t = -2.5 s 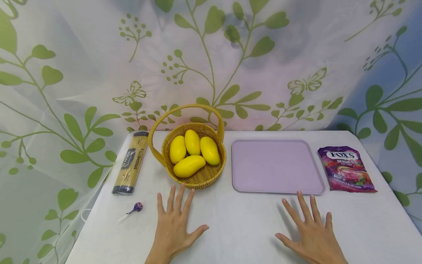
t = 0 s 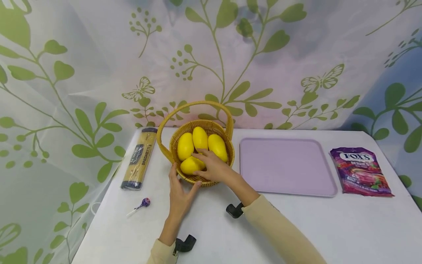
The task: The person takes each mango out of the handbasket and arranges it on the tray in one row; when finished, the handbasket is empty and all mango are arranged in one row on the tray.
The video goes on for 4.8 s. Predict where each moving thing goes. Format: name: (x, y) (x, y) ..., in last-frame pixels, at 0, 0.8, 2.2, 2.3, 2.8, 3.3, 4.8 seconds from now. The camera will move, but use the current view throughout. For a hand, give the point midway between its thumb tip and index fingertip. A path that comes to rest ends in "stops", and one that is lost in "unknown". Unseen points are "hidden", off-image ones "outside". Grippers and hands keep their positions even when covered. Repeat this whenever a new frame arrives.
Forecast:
yellow mango: (193, 165) (200, 166) (225, 160) (231, 160) (255, 157) stops
right hand: (194, 165) (195, 170) (221, 165) (228, 166) (252, 161) (252, 162) (246, 159)

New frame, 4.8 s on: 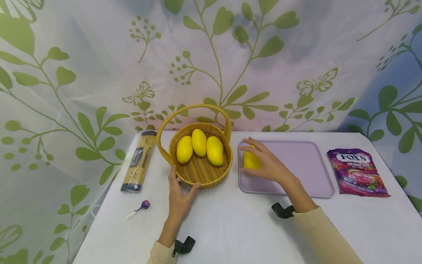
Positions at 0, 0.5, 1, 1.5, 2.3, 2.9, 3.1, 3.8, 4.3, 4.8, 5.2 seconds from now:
yellow mango: (215, 150) (215, 150) (213, 150) (212, 150) (211, 150) (211, 149) (212, 148) (234, 146) (269, 152) (274, 158) (272, 160)
right hand: (244, 161) (213, 160) (206, 154) (208, 154) (208, 155) (208, 153) (209, 151) (232, 152) (267, 157) (272, 163) (271, 163)

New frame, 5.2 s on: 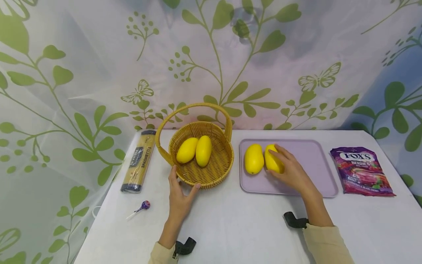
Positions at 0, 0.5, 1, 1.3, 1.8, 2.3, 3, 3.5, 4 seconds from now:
right hand: (273, 162) (271, 162) (272, 160) (265, 161) (234, 164) (207, 157) (198, 153) (201, 155) (201, 156)

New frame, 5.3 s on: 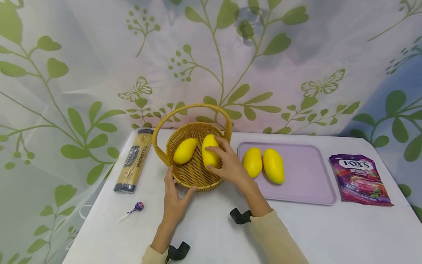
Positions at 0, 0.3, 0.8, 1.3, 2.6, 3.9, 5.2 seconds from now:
yellow mango: (211, 152) (225, 155) (273, 148) (298, 160) (292, 164) stops
right hand: (209, 159) (226, 161) (273, 156) (298, 165) (289, 164) (204, 166) (182, 160)

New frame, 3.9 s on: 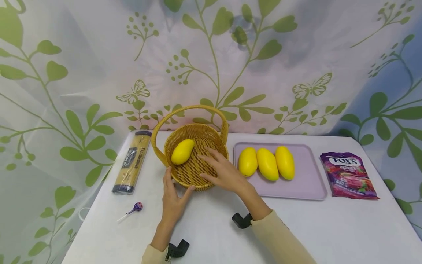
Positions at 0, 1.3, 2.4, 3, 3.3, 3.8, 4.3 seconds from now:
yellow mango: (183, 152) (181, 154) (184, 154) (199, 154) (210, 154) (246, 154) (295, 152)
right hand: (202, 166) (180, 161) (183, 161) (198, 162) (210, 164) (248, 165) (295, 161)

